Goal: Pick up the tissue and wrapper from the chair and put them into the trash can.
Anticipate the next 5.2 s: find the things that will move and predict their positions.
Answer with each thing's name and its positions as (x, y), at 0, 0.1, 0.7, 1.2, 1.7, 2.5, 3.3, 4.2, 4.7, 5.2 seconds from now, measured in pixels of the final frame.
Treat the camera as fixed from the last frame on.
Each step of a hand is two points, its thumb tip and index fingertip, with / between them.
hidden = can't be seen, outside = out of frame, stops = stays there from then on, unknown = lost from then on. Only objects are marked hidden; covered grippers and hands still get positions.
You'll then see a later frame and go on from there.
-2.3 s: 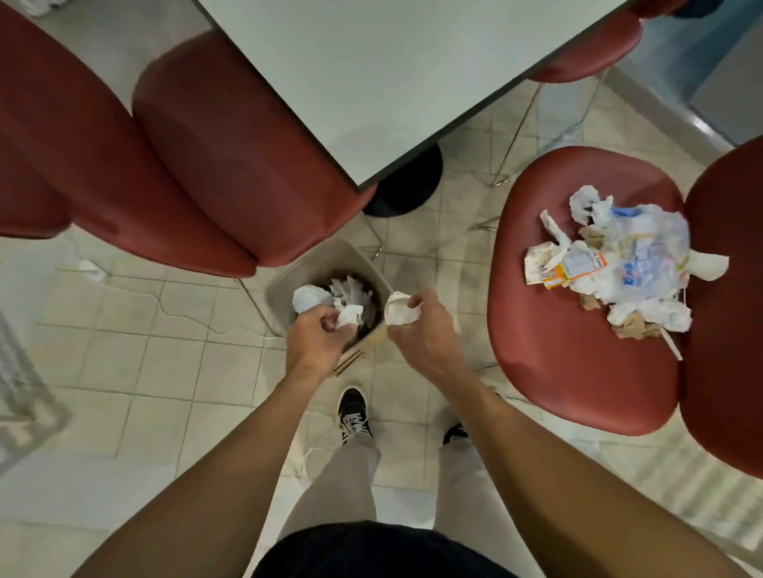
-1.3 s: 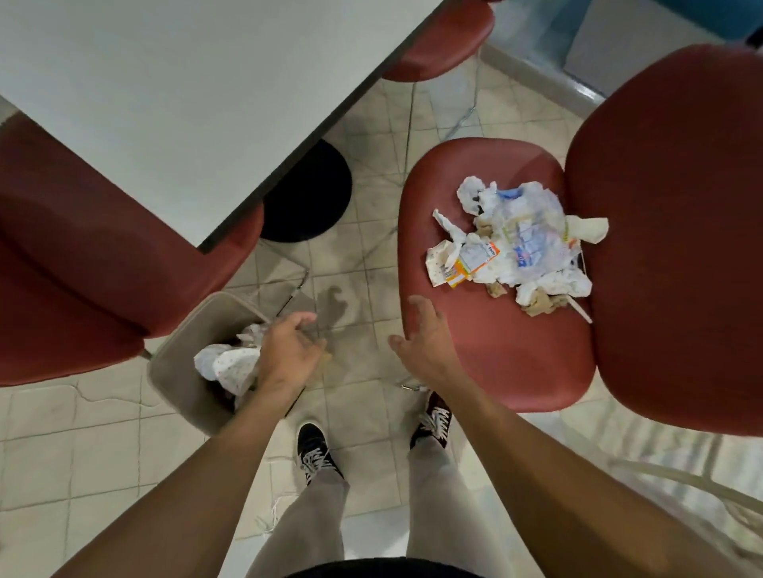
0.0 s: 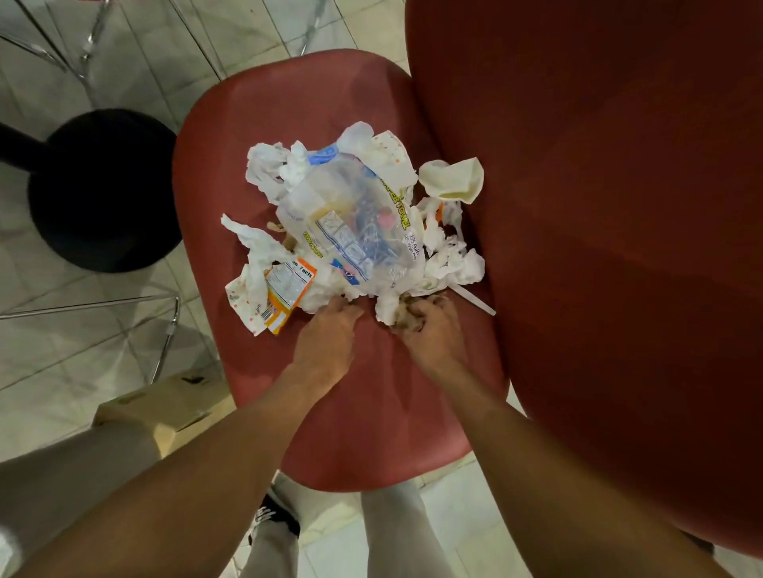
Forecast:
brown paper napkin: (353, 309) (348, 313) (295, 347) (95, 472) outside outside outside stops
crumpled brown napkin: (409, 317) (406, 321) (360, 367) (225, 439) (6, 535) outside stops
orange and silver wrapper: (286, 290) (286, 290) (286, 290) (286, 290) (286, 290) (286, 290) (286, 290) (305, 293) (307, 325) (178, 409)
crumpled white tissue: (324, 290) (324, 290) (324, 290) (324, 290) (324, 290) (324, 290) (324, 290) (329, 317) (335, 330) (234, 380)
left hand: (347, 334)/(362, 306) (345, 333)/(357, 321) (289, 406)/(304, 404) outside outside outside (133, 472)/(132, 434) (293, 331)/(300, 278) (281, 347)/(295, 327) (83, 463)/(112, 420)
right hand: (407, 325)/(406, 317) (407, 327)/(404, 320) (361, 396)/(348, 383) (153, 550)/(136, 531) outside outside (258, 435)/(269, 389) (334, 327)/(325, 296) (342, 340)/(333, 320) (195, 440)/(194, 396)

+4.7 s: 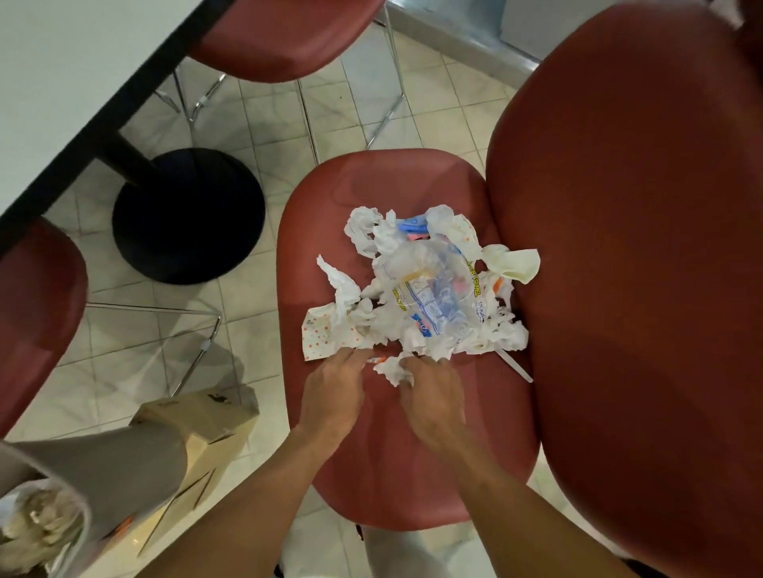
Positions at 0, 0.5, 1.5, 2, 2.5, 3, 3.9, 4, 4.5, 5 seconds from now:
orange and silver wrapper: (371, 360) (269, 412) outside (12, 513) (11, 525) stops
crumpled white tissue: (393, 369) (323, 395) (18, 505) (46, 544) (46, 544) (46, 544) (46, 544) (46, 544) (46, 544) hidden
white paper with orange dots: (328, 331) (328, 331) (328, 331) (328, 331) (328, 331) (329, 329) (339, 356) (338, 357) (293, 398) (111, 491)
crumpled white tissue: (433, 368) (433, 368) (433, 368) (433, 368) (433, 368) (421, 382) (404, 399) (404, 397) (364, 386) (211, 428)
left hand: (356, 375)/(371, 358) (222, 437)/(252, 405) outside outside (228, 461)/(225, 410) (322, 351)/(313, 316) (308, 365)/(319, 342) (308, 365)/(319, 344) (236, 437)/(245, 406) outside
right hand: (409, 378)/(400, 359) (310, 435)/(310, 398) outside (24, 572)/(44, 506) (340, 466)/(351, 409) (423, 399)/(425, 369) (413, 413)/(402, 385) (411, 414)/(399, 388) (351, 441)/(342, 399) (105, 560)/(102, 500)

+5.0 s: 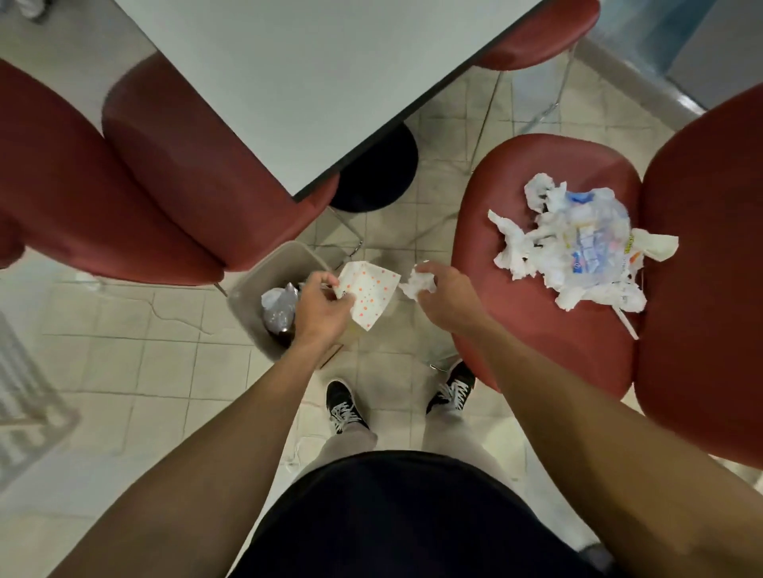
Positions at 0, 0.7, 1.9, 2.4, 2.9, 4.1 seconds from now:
white paper with orange dots: (367, 292) (265, 311) (254, 309) stops
crumpled white tissue: (417, 282) (298, 288) (279, 286) (279, 286) (279, 286) hidden
twisted white tissue: (508, 230) (508, 230) (508, 230) (504, 230) (486, 256) (354, 267)
crumpled white tissue: (517, 261) (517, 261) (517, 261) (517, 261) (510, 271) (398, 284)
left hand: (352, 298)/(342, 285) (241, 302)/(225, 306) (503, 266)/(487, 251) (497, 236)/(512, 219) (488, 242)/(497, 242) (340, 276)/(334, 273)
right hand: (426, 294)/(417, 271) (279, 293)/(279, 257) (540, 308)/(546, 282) (518, 275)/(524, 251) (520, 282)/(516, 284) (421, 274)/(428, 281)

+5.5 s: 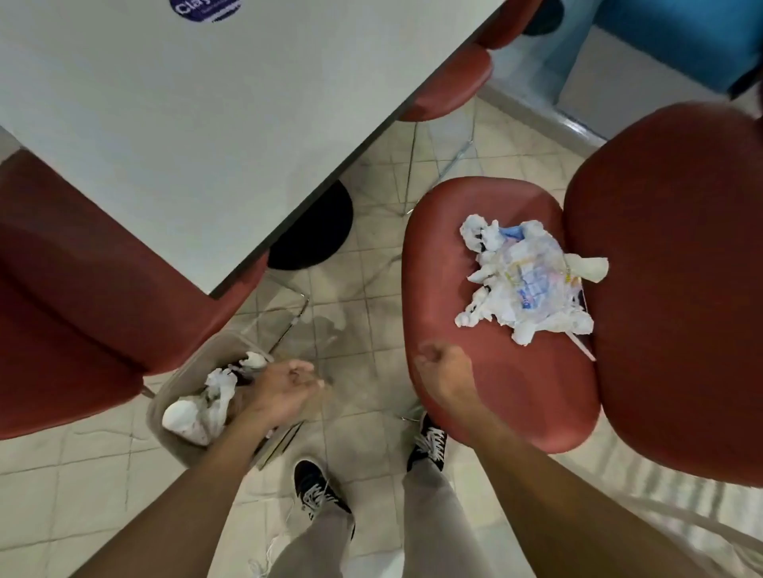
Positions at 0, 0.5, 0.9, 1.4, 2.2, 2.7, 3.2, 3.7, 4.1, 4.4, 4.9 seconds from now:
crumpled white tissue: (475, 311) (475, 311) (474, 310) (472, 315) (402, 338) (244, 400) (191, 410) hidden hidden hidden hidden
crumpled white tissue: (523, 333) (523, 333) (526, 328) (525, 341) (449, 339) (298, 370) (213, 389) hidden hidden hidden hidden
left hand: (322, 387)/(316, 376) (478, 329)/(471, 308) (483, 321)/(484, 287) (478, 321)/(475, 294) (396, 342)/(394, 333) (217, 414)/(214, 405) (191, 430)/(186, 410) (267, 398)/(260, 378) (418, 340)/(412, 316) (521, 303)/(510, 267) (549, 314)/(550, 247)
right hand: (423, 360)/(417, 349) (531, 343)/(531, 331) (521, 325)/(532, 327) (528, 344)/(537, 339) (447, 346)/(450, 347) (289, 383)/(299, 379) (222, 390)/(229, 361) (354, 369)/(362, 343) (499, 350)/(513, 331) (566, 336)/(574, 321) (582, 335)/(598, 316)

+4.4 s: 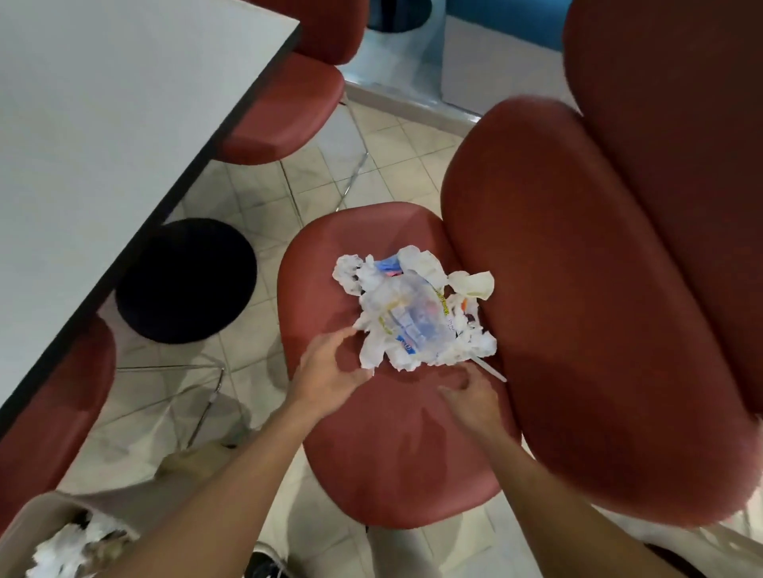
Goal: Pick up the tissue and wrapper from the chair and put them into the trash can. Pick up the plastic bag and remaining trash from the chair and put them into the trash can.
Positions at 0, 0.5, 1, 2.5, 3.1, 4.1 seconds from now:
clear printed plastic bag: (410, 316) (422, 314) (418, 321) (174, 461) (52, 567) (62, 539)
small crumpled white tissue: (483, 344) (485, 344) (476, 346) (241, 451) outside outside
left hand: (372, 374)/(357, 331) (433, 355)/(416, 282) (401, 335)/(414, 306) (101, 545)/(96, 497) outside (39, 558)/(30, 558)
right hand: (440, 391)/(450, 367) (479, 364)/(494, 336) (482, 352)/(482, 341) (247, 468)/(245, 441) outside/(53, 568) (147, 539)/(160, 489)

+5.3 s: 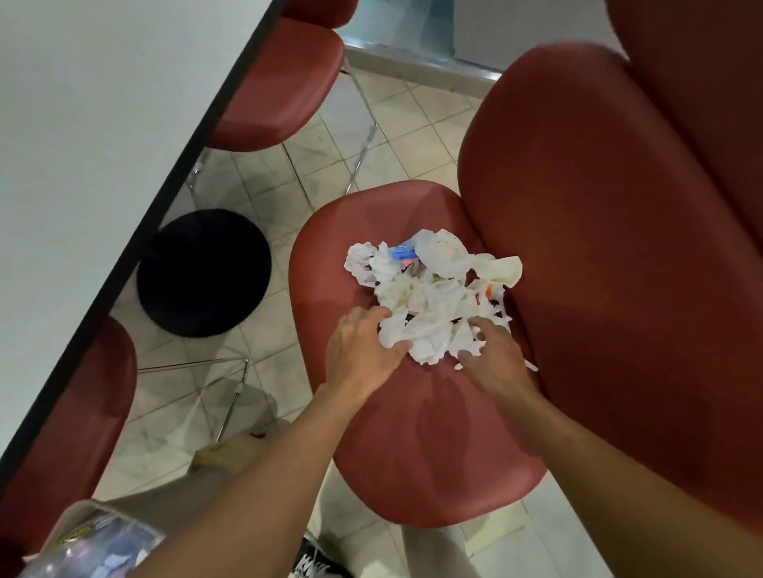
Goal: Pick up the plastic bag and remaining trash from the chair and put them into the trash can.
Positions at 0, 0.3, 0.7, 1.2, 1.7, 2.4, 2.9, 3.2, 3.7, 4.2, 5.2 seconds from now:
wide white tissue: (392, 329) (390, 319) (391, 330) (389, 336) (384, 377) (378, 384) (276, 463) (192, 505) outside outside hidden
crumpled white tissue: (466, 338) (451, 308) (440, 307) (453, 317) (453, 369) (445, 415) (272, 485) (127, 563) outside outside hidden
left hand: (409, 338)/(389, 309) (400, 316)/(388, 291) (393, 307)/(393, 283) (390, 319)/(385, 302) (388, 368)/(383, 360) (364, 429)/(363, 430) (215, 502)/(204, 521) outside outside outside (292, 423)/(285, 398)
right hand: (459, 351)/(466, 317) (443, 322)/(449, 289) (437, 317)/(434, 300) (447, 324)/(446, 313) (451, 372)/(449, 353) (447, 405)/(448, 382) (308, 466)/(313, 449) (197, 525)/(204, 496) outside outside (355, 397)/(357, 373)

